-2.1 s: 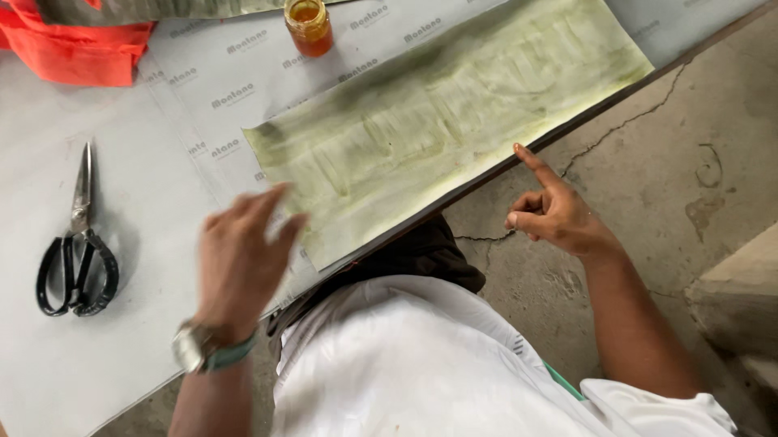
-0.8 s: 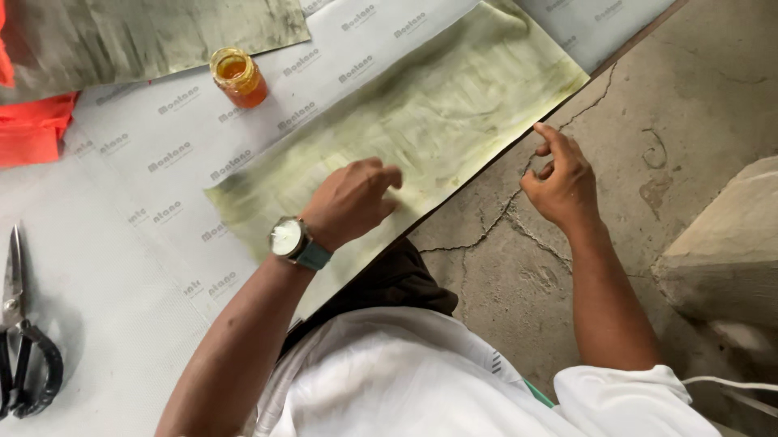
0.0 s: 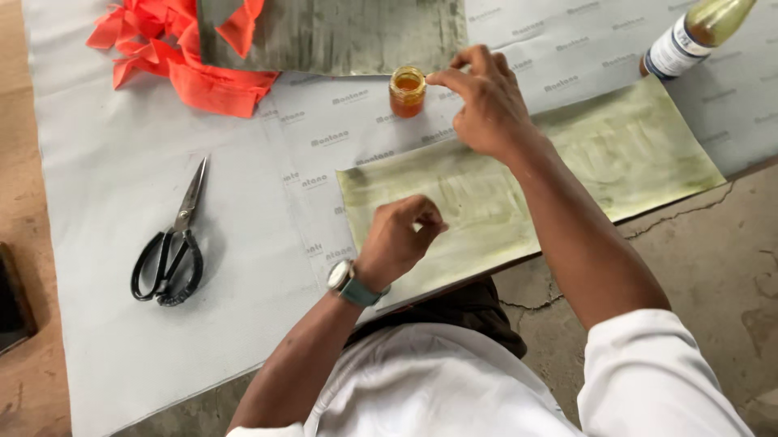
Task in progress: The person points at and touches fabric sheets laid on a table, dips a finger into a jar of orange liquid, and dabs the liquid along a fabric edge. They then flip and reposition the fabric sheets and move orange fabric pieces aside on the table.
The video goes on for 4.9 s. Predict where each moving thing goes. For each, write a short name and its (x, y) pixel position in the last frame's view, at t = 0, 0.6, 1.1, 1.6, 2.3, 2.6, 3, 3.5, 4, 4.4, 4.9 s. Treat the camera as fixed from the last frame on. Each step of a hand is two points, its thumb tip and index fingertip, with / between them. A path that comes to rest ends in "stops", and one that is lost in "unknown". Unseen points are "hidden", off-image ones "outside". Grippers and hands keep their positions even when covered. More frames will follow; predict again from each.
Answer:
long pale green fabric strip: (525, 194) (513, 190) (516, 190) (519, 197) (522, 196) (519, 195) (521, 195) (514, 198) (508, 201) (510, 198) (500, 196)
left hand: (444, 227)/(437, 218) (409, 243)/(413, 221) (443, 257)/(474, 221) (424, 271)/(471, 234) (407, 262)/(470, 230) (410, 265)/(472, 228) (411, 264)/(472, 230) (409, 256)/(467, 231) (402, 267)/(467, 234) (404, 268)/(466, 236) (409, 255)/(463, 237)
right hand: (473, 108)/(434, 81) (461, 98)/(417, 85) (565, 293)/(563, 186) (539, 321)/(538, 245) (448, 357)/(409, 283) (423, 346)/(383, 293) (420, 331)/(390, 278) (539, 304)/(522, 243) (600, 281)/(586, 227) (688, 234)/(699, 186) (650, 146)/(641, 108)

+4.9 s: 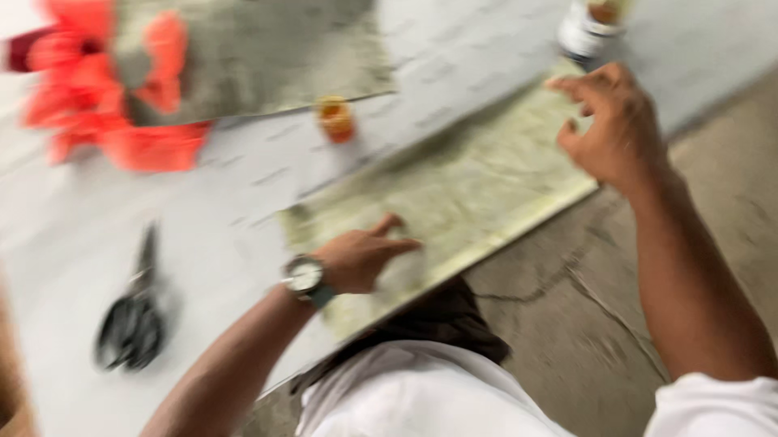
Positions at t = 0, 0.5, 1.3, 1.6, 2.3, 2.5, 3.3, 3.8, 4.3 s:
long pale green fabric strip: (444, 200) (454, 198) (433, 211) (436, 214) (441, 209) (440, 209) (443, 209) (436, 212) (431, 221)
left hand: (368, 274)/(418, 246) (396, 287)/(420, 246) (378, 278)/(410, 255) (373, 286)/(406, 258) (378, 294)/(405, 258) (376, 292)/(407, 252) (372, 283)/(402, 246) (363, 288)/(399, 249) (368, 295)/(397, 254)
right hand: (577, 127)/(559, 92) (382, 110)/(344, 108) (549, 153)/(529, 75) (650, 211)/(636, 150) (572, 254)/(567, 188) (540, 288)/(521, 215) (448, 327)/(422, 257) (530, 279)/(507, 230) (631, 220)/(633, 167)

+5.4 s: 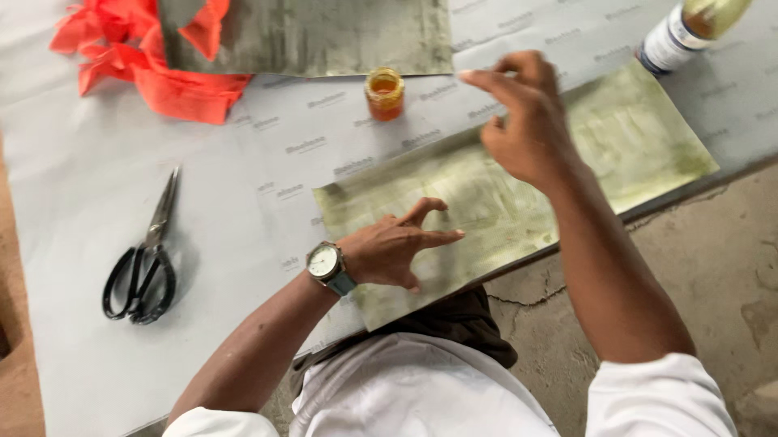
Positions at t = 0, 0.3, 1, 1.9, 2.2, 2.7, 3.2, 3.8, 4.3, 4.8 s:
long pale green fabric strip: (511, 192) (497, 185) (499, 195) stops
left hand: (412, 294)/(461, 231) (448, 272)/(457, 225) (415, 252)/(444, 226) (380, 259)/(415, 221) (386, 259)/(418, 220) (386, 258)/(418, 218) (384, 258)/(416, 217) (379, 258)/(411, 220) (374, 259)/(409, 219) (379, 269)/(408, 221)
right hand: (503, 120)/(470, 84) (431, 96)/(394, 87) (443, 94)/(394, 90) (436, 367)/(414, 287) (401, 383)/(376, 296) (402, 373)/(371, 314) (403, 361)/(372, 303) (419, 334)/(386, 269) (444, 323)/(413, 263) (460, 138)/(433, 107)

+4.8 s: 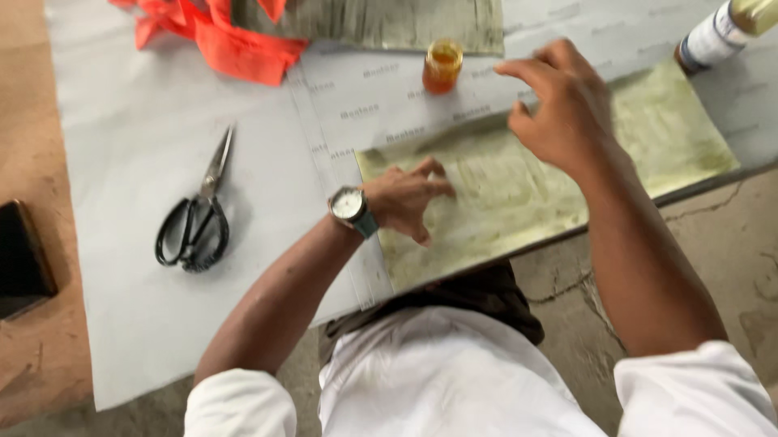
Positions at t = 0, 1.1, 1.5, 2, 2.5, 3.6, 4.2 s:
long pale green fabric strip: (545, 172) (506, 186) (506, 190) (513, 189) (531, 180) (523, 180) (515, 183)
left hand: (422, 238)/(451, 195) (411, 236)/(439, 205) (421, 238)/(437, 206) (414, 233)/(435, 197) (403, 230)/(429, 199) (404, 224)/(433, 192) (387, 226)/(427, 196)
right hand: (517, 113)/(496, 81) (726, 158)/(747, 65) (739, 213)/(718, 164) (652, 246)/(640, 185) (524, 298)/(497, 222) (455, 316)/(427, 250) (547, 290)/(528, 235)

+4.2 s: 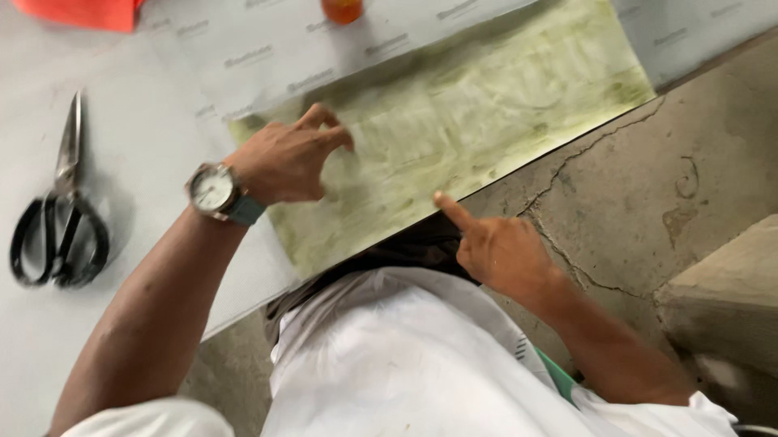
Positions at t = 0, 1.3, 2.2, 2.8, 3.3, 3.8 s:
long pale green fabric strip: (442, 121) (449, 117) (429, 145) (432, 137) (441, 140) (455, 131)
left hand: (305, 189)/(347, 148) (379, 166)/(391, 143) (366, 184)/(390, 150) (359, 190)/(382, 152) (355, 182)/(367, 146) (337, 168)/(372, 141)
right hand: (487, 232)/(464, 177) outside (655, 123)/(651, 3) (636, 136)/(611, 80) (545, 199)/(521, 120) (429, 263)/(387, 178)

